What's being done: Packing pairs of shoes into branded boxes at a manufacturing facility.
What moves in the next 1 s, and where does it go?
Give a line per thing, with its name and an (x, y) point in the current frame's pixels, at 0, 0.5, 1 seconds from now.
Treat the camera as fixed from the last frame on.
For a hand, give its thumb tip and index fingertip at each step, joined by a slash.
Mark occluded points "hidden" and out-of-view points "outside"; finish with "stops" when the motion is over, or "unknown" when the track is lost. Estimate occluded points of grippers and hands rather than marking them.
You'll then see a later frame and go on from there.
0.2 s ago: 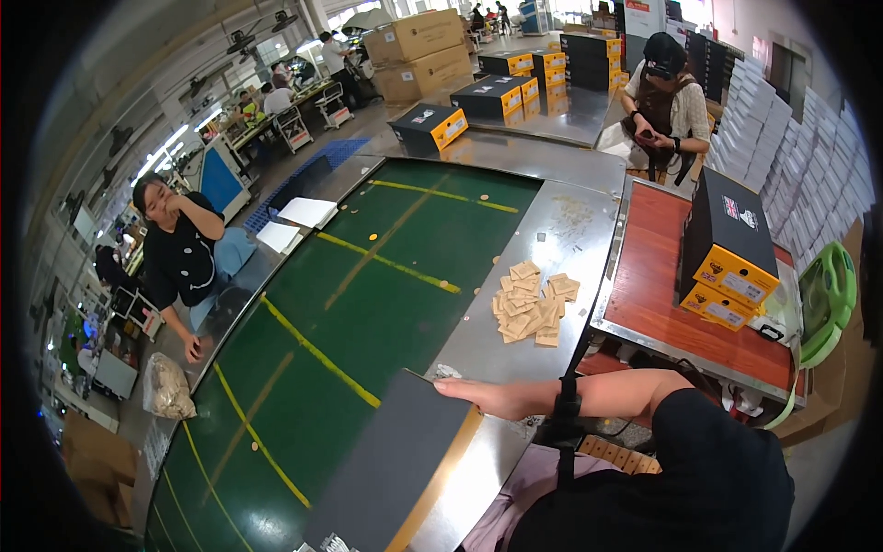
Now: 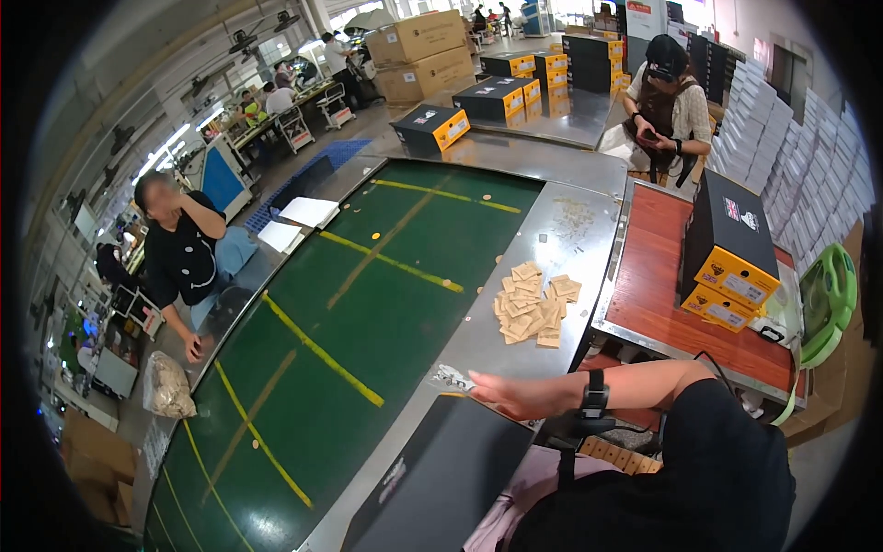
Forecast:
black and orange shoe box: (439, 483) (435, 420) (544, 120)
left hand: outside outside outside/(383, 540)
right hand: (470, 383)/(456, 412) (465, 385)/(450, 326) (463, 275)/(445, 245)

